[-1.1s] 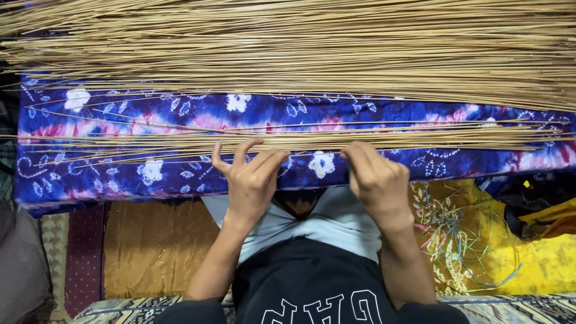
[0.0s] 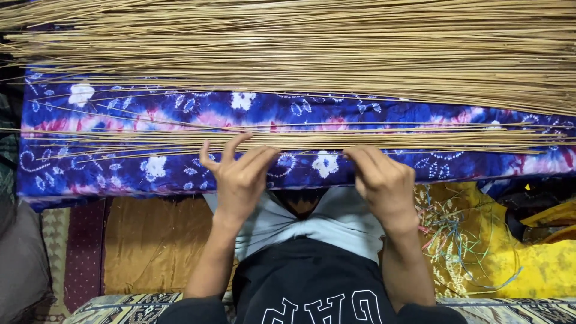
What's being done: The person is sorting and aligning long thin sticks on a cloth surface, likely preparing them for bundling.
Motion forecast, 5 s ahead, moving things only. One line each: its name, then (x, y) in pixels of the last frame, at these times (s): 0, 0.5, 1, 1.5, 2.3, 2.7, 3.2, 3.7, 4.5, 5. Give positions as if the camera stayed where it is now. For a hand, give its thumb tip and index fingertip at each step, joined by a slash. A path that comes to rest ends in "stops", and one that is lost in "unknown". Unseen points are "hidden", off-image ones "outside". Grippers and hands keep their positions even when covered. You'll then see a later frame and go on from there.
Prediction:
left hand: (270, 153)/(276, 153) (279, 155)/(284, 156) (271, 149)/(277, 152) (273, 147)/(278, 148) (298, 149)/(301, 150) (297, 147)/(301, 148) (296, 147)/(299, 148) (291, 145)/(293, 146) (297, 146)/(297, 148) (296, 146)/(297, 147)
right hand: (358, 160)/(346, 155) (350, 155)/(343, 155) (353, 156)/(347, 156) (363, 153)/(355, 150) (353, 152)/(345, 148) (354, 153)/(347, 150) (356, 149)/(350, 147) (365, 148)/(361, 146) (372, 148)/(369, 147) (371, 148)/(370, 146)

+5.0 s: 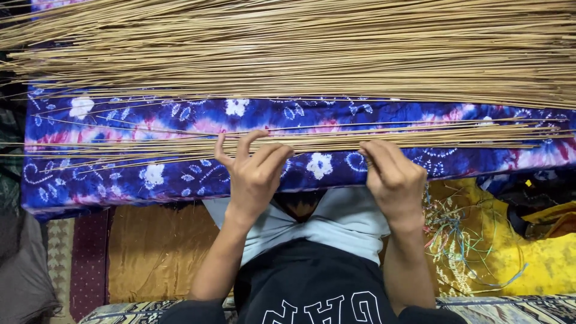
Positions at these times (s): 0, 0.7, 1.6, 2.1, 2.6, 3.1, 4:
left hand: (289, 150)/(290, 150) (300, 152)/(300, 152) (304, 155)/(304, 155) (293, 154)/(294, 153) (278, 152)/(281, 152) (254, 153)/(256, 157) (252, 155)/(254, 155)
right hand: (363, 149)/(362, 147) (368, 152)/(364, 152) (349, 156)/(344, 156) (360, 154)/(355, 155) (368, 154)/(362, 153) (379, 151)/(377, 152) (375, 152)/(371, 152)

